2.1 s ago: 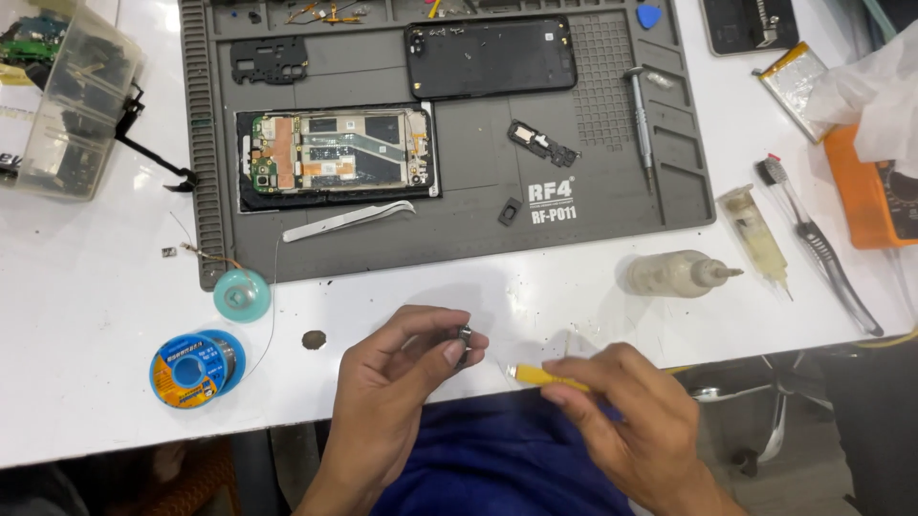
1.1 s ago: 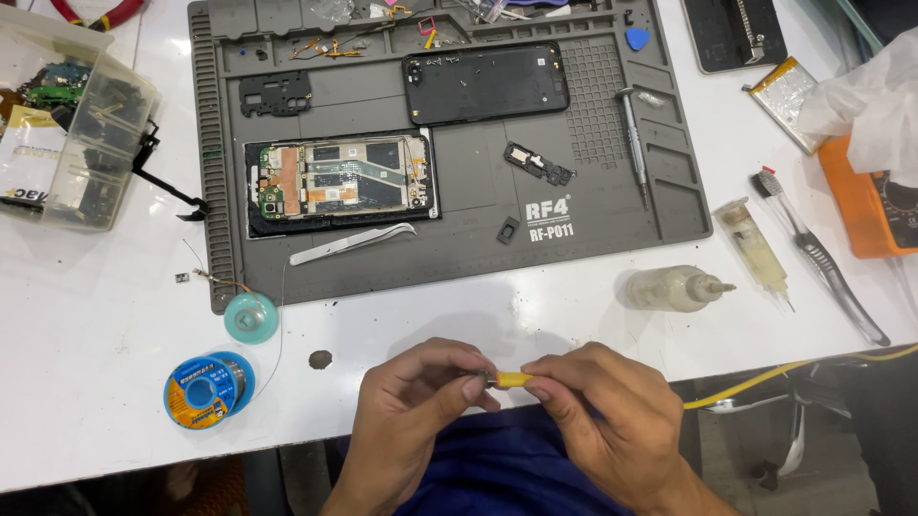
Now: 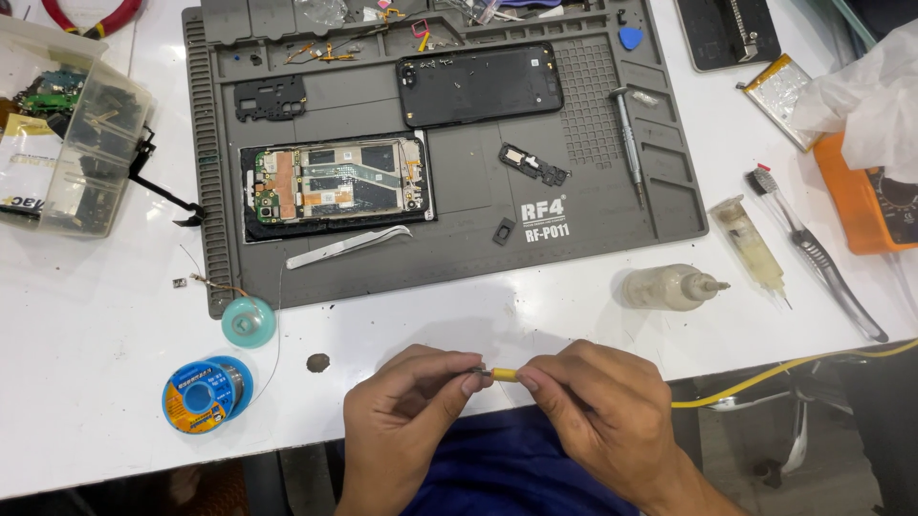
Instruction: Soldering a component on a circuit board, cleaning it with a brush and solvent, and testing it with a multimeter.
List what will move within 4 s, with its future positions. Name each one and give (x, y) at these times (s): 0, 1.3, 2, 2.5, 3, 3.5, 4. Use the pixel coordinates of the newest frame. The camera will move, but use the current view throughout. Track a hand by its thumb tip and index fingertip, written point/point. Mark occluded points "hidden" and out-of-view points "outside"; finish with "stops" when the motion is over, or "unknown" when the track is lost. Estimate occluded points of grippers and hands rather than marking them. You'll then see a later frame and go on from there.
yellow charging cable: (746, 384) (727, 393) stops
translucent solvent squeeze bottle: (667, 287) (755, 116) stops
orange digital multimeter: (869, 193) (869, 193) (883, 202) (859, 222) (850, 227) (850, 227) hidden
black and white toothbrush: (813, 252) (813, 252) (813, 252) (801, 257) (795, 273) stops
left hand: (476, 381)/(481, 362) (451, 337)/(446, 321) (454, 340)/(450, 314) (450, 342)/(450, 316) (450, 341)/(450, 315) (454, 340)/(453, 312) (469, 334)/(452, 310)
right hand: (527, 372)/(527, 372) (728, 140)/(772, 121) outside (886, 274)/outside outside outside unknown

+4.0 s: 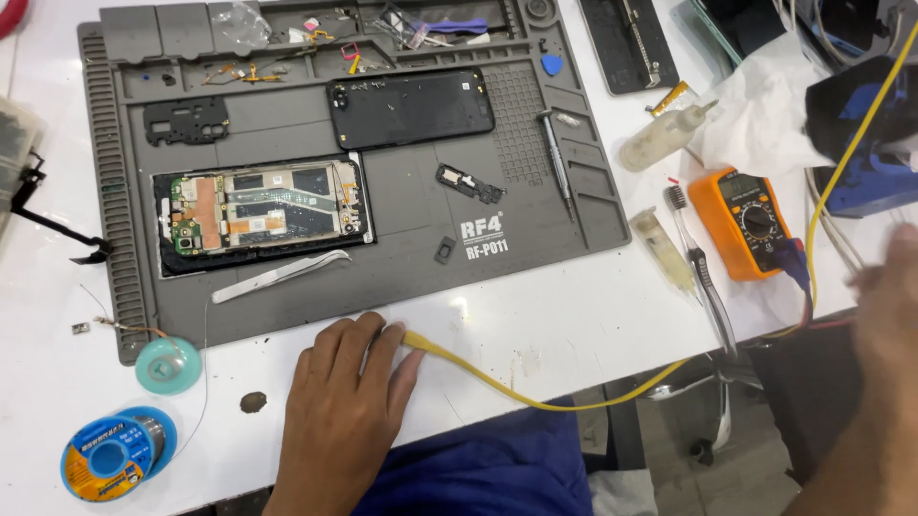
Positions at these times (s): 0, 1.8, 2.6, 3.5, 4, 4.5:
small dark circuit board: hidden (371, 333) (400, 349) stops
yellow charging cable: (638, 391) (623, 402) (583, 404) stops
orange digital multimeter: hidden hidden (618, 346) (577, 288) stops
black-tipped blue and yellow probe: hidden hidden (658, 390) (501, 474) outside (289, 491)
red-tipped blue and yellow probe: hidden hidden (763, 378) (597, 449) (761, 415) (706, 325)
left hand: (418, 354)/(399, 330) (445, 379)/(459, 353) (529, 333)/(526, 328) (471, 407)/(481, 397) outside/(237, 449) (361, 429)/(369, 387)

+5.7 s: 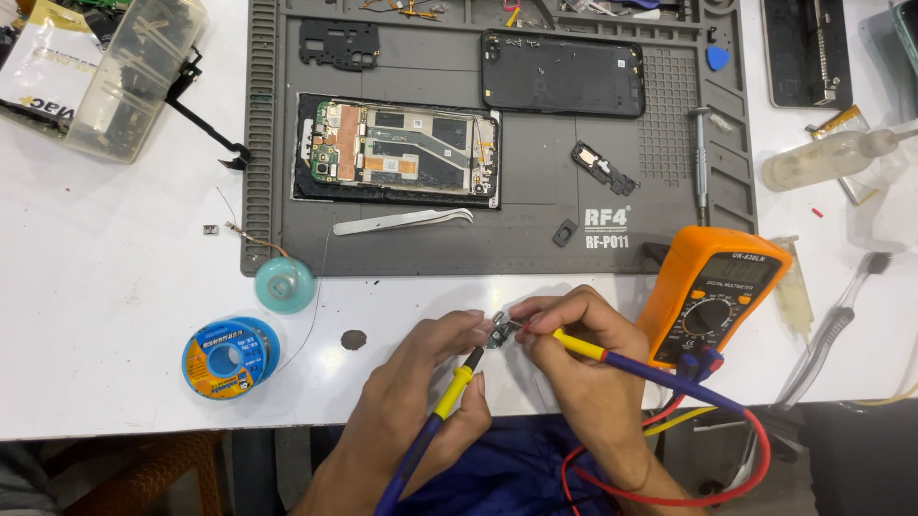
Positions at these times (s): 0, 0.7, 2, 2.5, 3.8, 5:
black-tipped blue and yellow probe: (435, 420) (454, 418) (467, 419) stops
left hand: (475, 386)/(477, 320) (483, 363)/(504, 320) stops

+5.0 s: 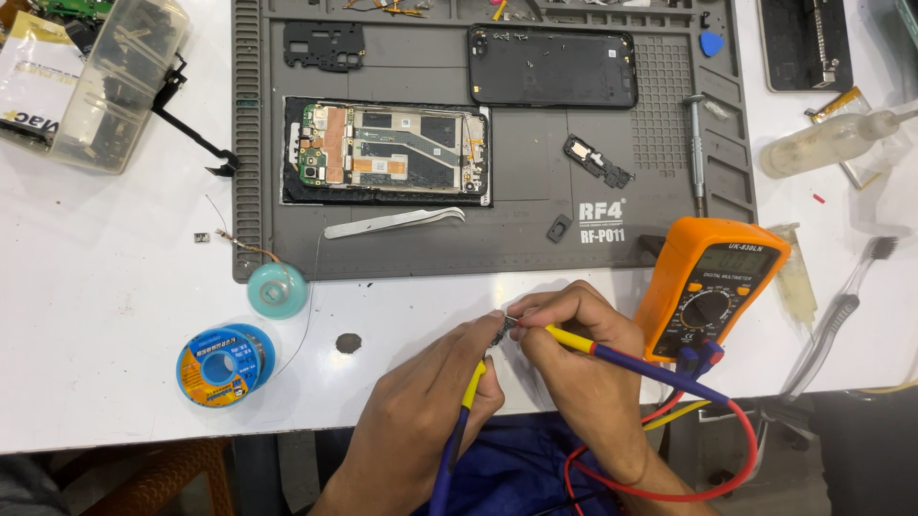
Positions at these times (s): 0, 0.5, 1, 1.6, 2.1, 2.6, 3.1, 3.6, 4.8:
left hand: (476, 361)/(498, 319) (479, 365)/(498, 330) (481, 357)/(485, 349) (490, 364)/(487, 337) (488, 365)/(488, 335) (487, 363)/(490, 335) (487, 361)/(490, 335) (487, 361)/(491, 335) outside
right hand: (522, 325)/(527, 331) (521, 325)/(526, 330) (521, 324)/(529, 331) (524, 328)/(537, 329) (522, 328)/(535, 328) (524, 327)/(534, 327) (523, 328)/(535, 327) (522, 327)/(536, 327) outside/(902, 404)

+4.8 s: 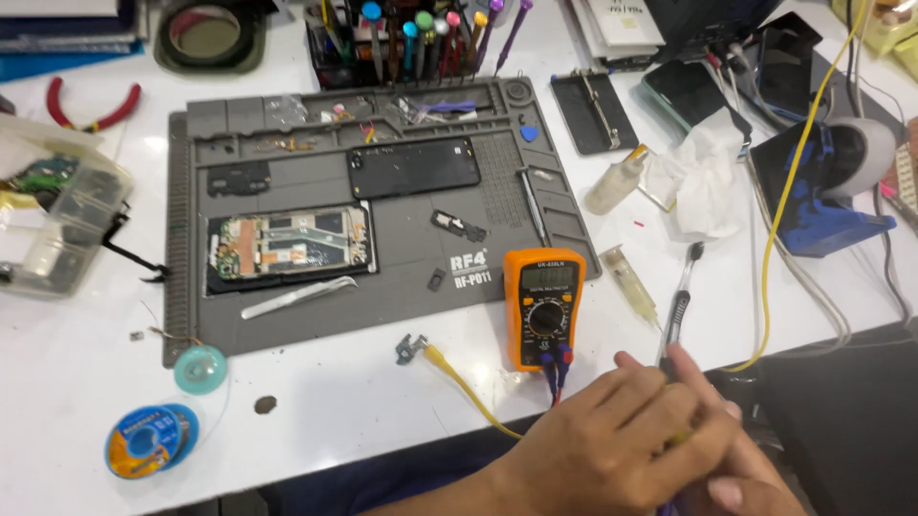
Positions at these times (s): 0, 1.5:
small dark circuit board: (410, 348) (442, 429)
left hand: (703, 416)/(731, 408) (455, 423)/(458, 422)
right hand: (684, 480)/(668, 353) (561, 411)/(565, 368)

